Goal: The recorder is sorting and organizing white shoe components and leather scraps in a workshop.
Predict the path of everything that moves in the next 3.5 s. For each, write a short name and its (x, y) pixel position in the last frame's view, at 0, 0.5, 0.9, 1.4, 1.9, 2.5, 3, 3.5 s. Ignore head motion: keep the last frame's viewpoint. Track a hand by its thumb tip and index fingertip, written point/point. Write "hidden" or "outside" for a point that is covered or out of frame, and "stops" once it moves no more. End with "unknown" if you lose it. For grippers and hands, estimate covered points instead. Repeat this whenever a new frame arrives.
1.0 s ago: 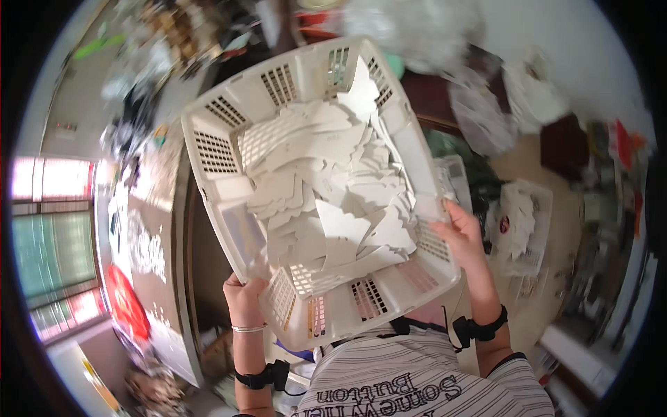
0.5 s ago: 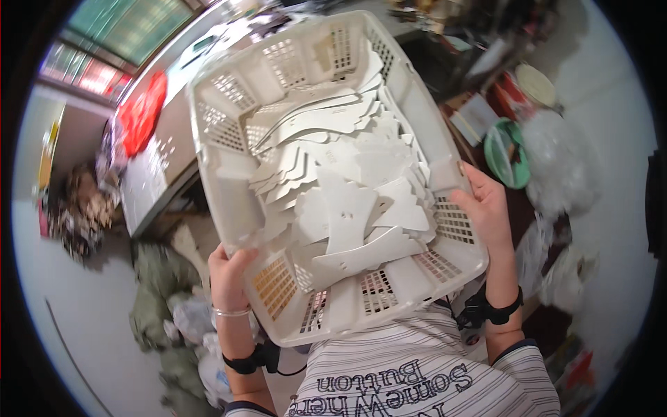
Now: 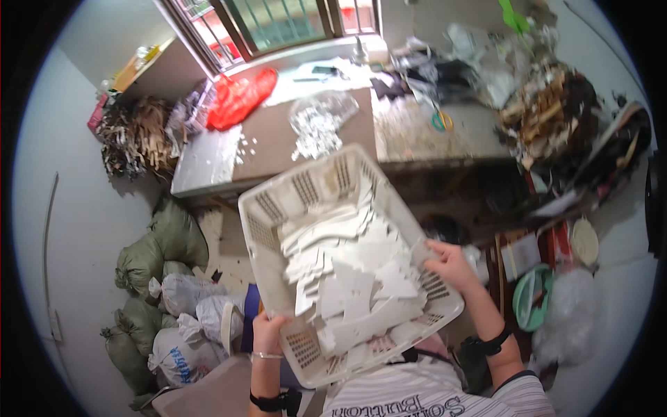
white plastic basket: (347, 266) (256, 189) (223, 160) (229, 139) (214, 87) (198, 104) (233, 85) (384, 239)
pile of white shoe components: (351, 271) (279, 217) (254, 201) (268, 191) (271, 144) (276, 97) stops
left hand: (288, 319)/(286, 311) (234, 236)/(229, 235) (219, 191)/(215, 196) (197, 170)/(193, 169) (196, 89)/(188, 91) (175, 111)/(166, 112) (178, 97)/(179, 94) (261, 112)/(264, 113)
right hand: (427, 265)/(423, 246) (257, 240)/(246, 204) (235, 212)/(228, 192) (263, 154)/(262, 149) (251, 66)/(260, 63) (238, 91)/(246, 91) (276, 129)/(283, 129) (324, 296)/(328, 295)

